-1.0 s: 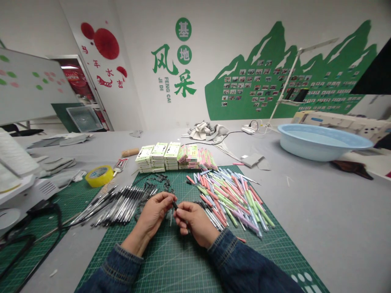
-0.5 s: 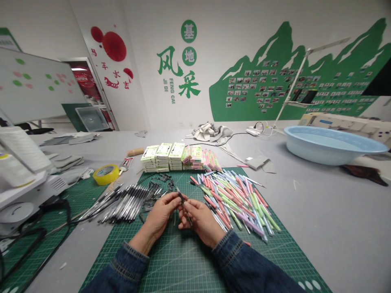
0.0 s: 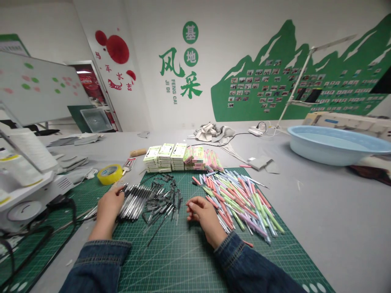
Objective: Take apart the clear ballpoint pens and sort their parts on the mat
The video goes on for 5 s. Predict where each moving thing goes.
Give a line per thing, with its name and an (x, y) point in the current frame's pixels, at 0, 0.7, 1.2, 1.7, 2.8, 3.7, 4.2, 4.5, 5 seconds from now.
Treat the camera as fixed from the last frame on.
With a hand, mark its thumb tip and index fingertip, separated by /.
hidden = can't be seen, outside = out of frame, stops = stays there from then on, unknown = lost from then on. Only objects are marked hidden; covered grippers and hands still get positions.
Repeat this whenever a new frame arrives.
clear ballpoint pen with black grip: hidden hidden hidden (204, 205) (170, 213) (201, 206) (191, 206) (187, 208) (186, 210)
thin pen refill: (154, 234) (154, 234) hidden hidden hidden hidden (163, 210) (171, 199) (172, 203)
left hand: (123, 192)/(123, 188) (168, 186)/(170, 186) (174, 185)/(175, 186) (171, 183)/(170, 182) (170, 202)/(171, 201) (164, 219)/(164, 220) (165, 195)/(164, 196) (162, 189)/(161, 185) (161, 188)/(161, 185)
right hand: (189, 203)/(189, 205) (194, 200)/(194, 200) (202, 195)/(201, 194) (208, 199)/(204, 196) (176, 223)/(167, 221) (207, 208)/(204, 208) (192, 209)/(190, 206) (188, 212)/(183, 206) (187, 214)/(183, 208)

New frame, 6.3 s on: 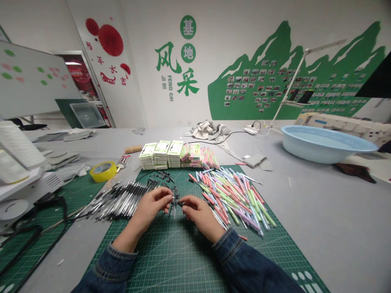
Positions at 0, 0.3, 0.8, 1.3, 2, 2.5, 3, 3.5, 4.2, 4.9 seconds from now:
clear ballpoint pen with black grip: (182, 204) (182, 206) (181, 205) (181, 206) (182, 208) (183, 209) (182, 206) (113, 185) (116, 190) hidden
left hand: (173, 197)/(174, 196) (175, 202)/(176, 202) (176, 198)/(175, 197) (177, 201)/(179, 197) (176, 197)/(179, 194) (178, 198)/(180, 197) (181, 201)/(185, 197) (117, 184)/(116, 181) (118, 192)/(118, 190) (155, 212)/(154, 213)
right hand: (183, 209)/(179, 204) (182, 212)/(179, 205) (181, 209)/(183, 208) (181, 206)/(180, 211) (183, 205)/(179, 211) (183, 205)/(179, 211) (184, 202)/(181, 206) (194, 193)/(193, 195) (205, 203)/(202, 201) (203, 204)/(202, 203)

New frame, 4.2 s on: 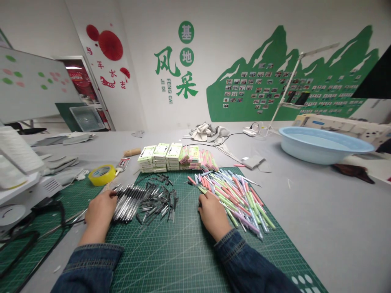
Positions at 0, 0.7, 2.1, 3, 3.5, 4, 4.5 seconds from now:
clear ballpoint pen with black grip: hidden (198, 206) (180, 209) (198, 191) (200, 189) (199, 190) hidden
left hand: (116, 196)/(117, 194) (153, 216)/(153, 217) (172, 199)/(175, 196) (157, 202)/(158, 203) (159, 210)/(163, 209) (147, 201)/(150, 201) (150, 211)/(152, 211)
right hand: (204, 206)/(200, 204) (202, 207)/(201, 206) (181, 213)/(178, 209) (198, 193)/(194, 191) stops

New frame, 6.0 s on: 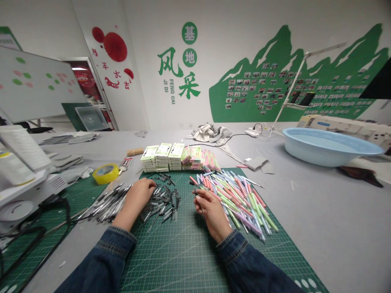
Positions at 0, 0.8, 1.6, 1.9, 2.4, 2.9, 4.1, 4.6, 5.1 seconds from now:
clear ballpoint pen with black grip: (198, 193) (198, 192) (196, 193) (197, 192) (197, 194) (197, 194) (186, 206) (184, 208) (186, 212)
left hand: (154, 187)/(157, 188) (183, 213)/(184, 194) (188, 218)/(187, 197) (165, 197)/(168, 193) (154, 196)/(156, 198) (155, 197)/(157, 198) (179, 203)/(182, 203) (181, 202)/(181, 201) (181, 201)/(183, 198)
right hand: (196, 197)/(195, 193) (197, 196)/(195, 192) (196, 197)/(194, 193) (196, 196)/(195, 192) (195, 197)/(194, 193) (196, 197)/(194, 193) (185, 211)/(186, 208) (184, 208)/(183, 211) (184, 206)/(182, 211)

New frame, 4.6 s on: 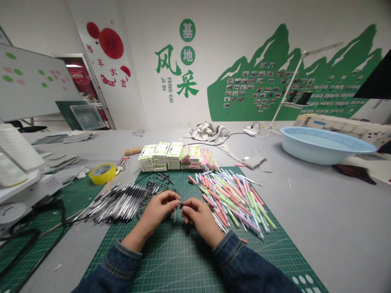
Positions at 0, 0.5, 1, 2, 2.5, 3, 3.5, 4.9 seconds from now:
clear ballpoint pen with black grip: (183, 208) (185, 212) (186, 216) (179, 206) (151, 182) (116, 194) hidden hidden
left hand: (180, 202)/(180, 201) (179, 201)/(181, 198) (179, 201)/(182, 201) (174, 195)/(175, 194) (153, 184)/(157, 181) (115, 196)/(116, 194) (148, 195)/(150, 196) (167, 204)/(169, 203)
right hand: (183, 208)/(182, 210) (183, 206)/(181, 211) (183, 207)/(179, 213) (180, 210)/(179, 216) (187, 200)/(185, 202) (202, 194)/(201, 193) (205, 195)/(203, 193) (203, 204)/(202, 204)

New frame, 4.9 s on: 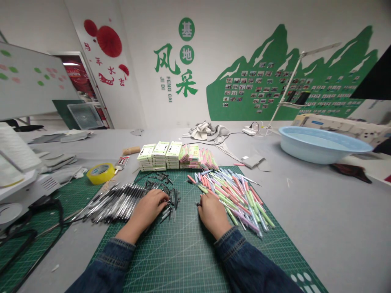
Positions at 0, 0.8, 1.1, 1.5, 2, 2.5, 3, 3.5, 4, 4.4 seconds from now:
clear ballpoint pen with black grip: (199, 204) (195, 202) (196, 201) (196, 202) (186, 203) (186, 206) (191, 208) (197, 209) stops
left hand: (167, 203)/(168, 203) (173, 201)/(172, 202) (176, 197)/(175, 199) (176, 200)/(177, 200) (170, 185)/(169, 182) (172, 185)/(170, 182) (179, 192)/(182, 186) (153, 196)/(155, 196) (140, 207)/(144, 206) (142, 218)/(146, 211)
right hand: (202, 203)/(201, 204) (197, 205)/(197, 206) (197, 203)/(197, 205) (196, 205)/(196, 206) (189, 208)/(184, 203) (188, 209)/(183, 204) (191, 203)/(185, 199) (193, 198)/(188, 191) (195, 195)/(191, 190) (195, 196)/(191, 190)

